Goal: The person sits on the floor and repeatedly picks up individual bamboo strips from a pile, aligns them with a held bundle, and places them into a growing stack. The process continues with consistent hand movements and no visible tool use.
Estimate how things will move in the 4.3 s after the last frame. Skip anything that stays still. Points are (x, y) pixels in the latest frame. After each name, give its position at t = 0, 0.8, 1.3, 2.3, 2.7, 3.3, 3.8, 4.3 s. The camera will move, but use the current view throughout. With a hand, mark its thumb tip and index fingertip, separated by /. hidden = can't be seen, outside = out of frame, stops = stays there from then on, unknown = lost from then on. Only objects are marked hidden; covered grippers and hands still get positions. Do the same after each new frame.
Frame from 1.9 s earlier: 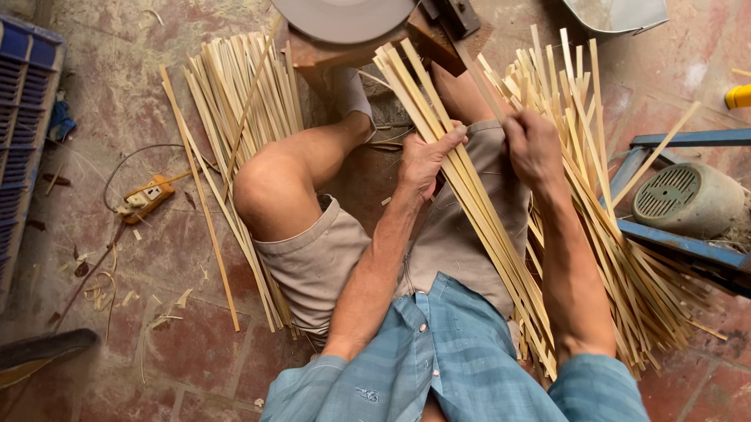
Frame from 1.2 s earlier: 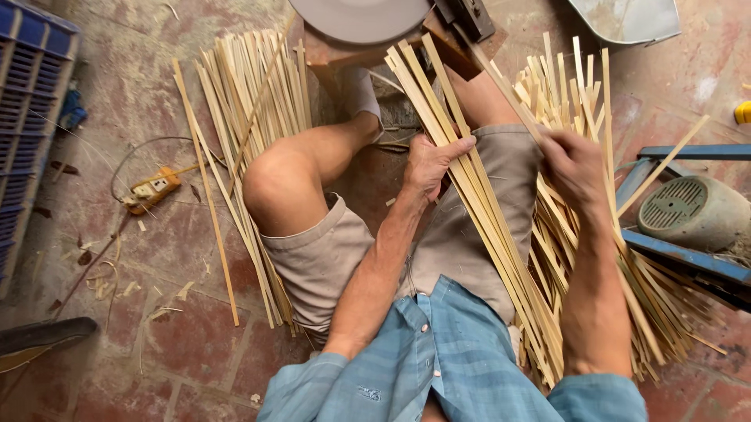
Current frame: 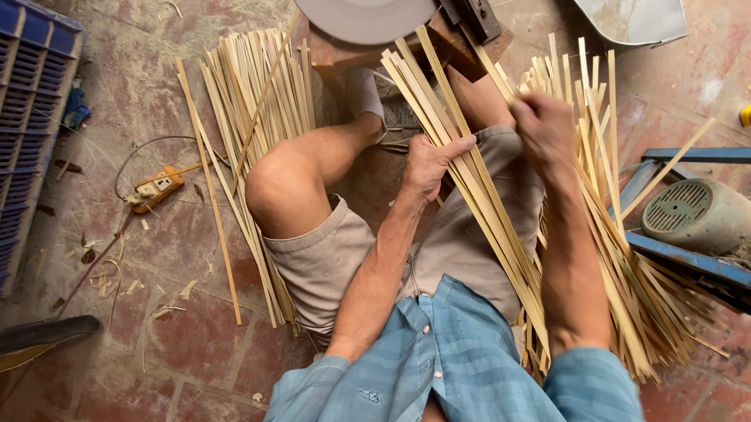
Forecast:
bamboo strip: hidden hidden hidden (489, 68) (536, 130) hidden hidden hidden
bamboo strip: hidden hidden hidden hidden hidden (516, 144) (486, 70) (547, 151)
left hand: (472, 138)/(470, 134) (461, 126)/(462, 122) (468, 134)/(466, 123) (468, 138)/(468, 128) (463, 129)/(463, 126) (459, 126)/(460, 133) (471, 138)/(470, 129) (474, 137)/(474, 128)
right hand: (516, 102)/(513, 106) (521, 118)/(516, 118) (517, 106)/(519, 128) (491, 72)/(484, 78) (543, 136)/(539, 137) (526, 155)/(521, 156) (485, 69)/(480, 83) (542, 167)/(559, 150)

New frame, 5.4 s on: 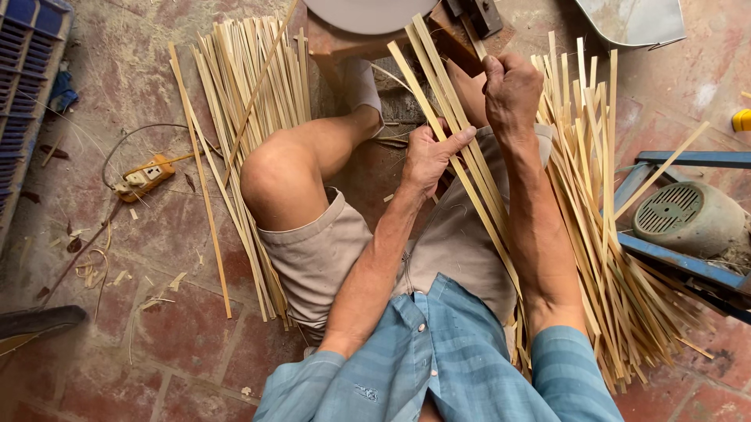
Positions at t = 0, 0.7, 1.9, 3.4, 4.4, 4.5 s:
bamboo strip: hidden hidden hidden (514, 134) (610, 159) (596, 143)
left hand: (471, 131)/(470, 131) (470, 129)/(470, 127) (478, 133)/(479, 137) (488, 142)/(491, 140) (198, 190)/(190, 186) (208, 190)/(193, 188)
right hand: (488, 52)/(487, 73) (508, 167)/(504, 165) (500, 172)/(499, 164) (523, 150)/(517, 150) (605, 163)/(599, 163) (598, 176)/(596, 171)

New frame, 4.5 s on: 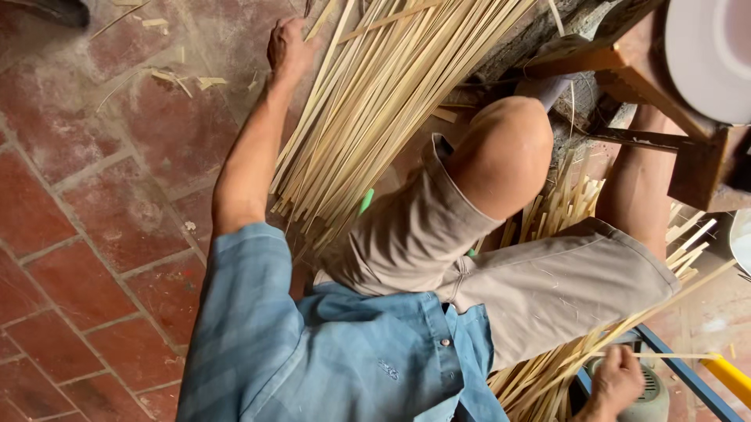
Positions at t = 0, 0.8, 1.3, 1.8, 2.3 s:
bundle of bamboo strips: (358, 76) (352, 94) (357, 105) (340, 117) (322, 205)
left hand: (326, 25)/(315, 6) (340, 50)/(343, 58) (364, 117)/(355, 97) (340, 135)/(343, 109) (349, 225)/(357, 199)
right hand: (616, 340)/(615, 333) (564, 323)/(562, 323) (520, 342)/(515, 338) (632, 340)/(626, 330) (560, 282)/(560, 256)

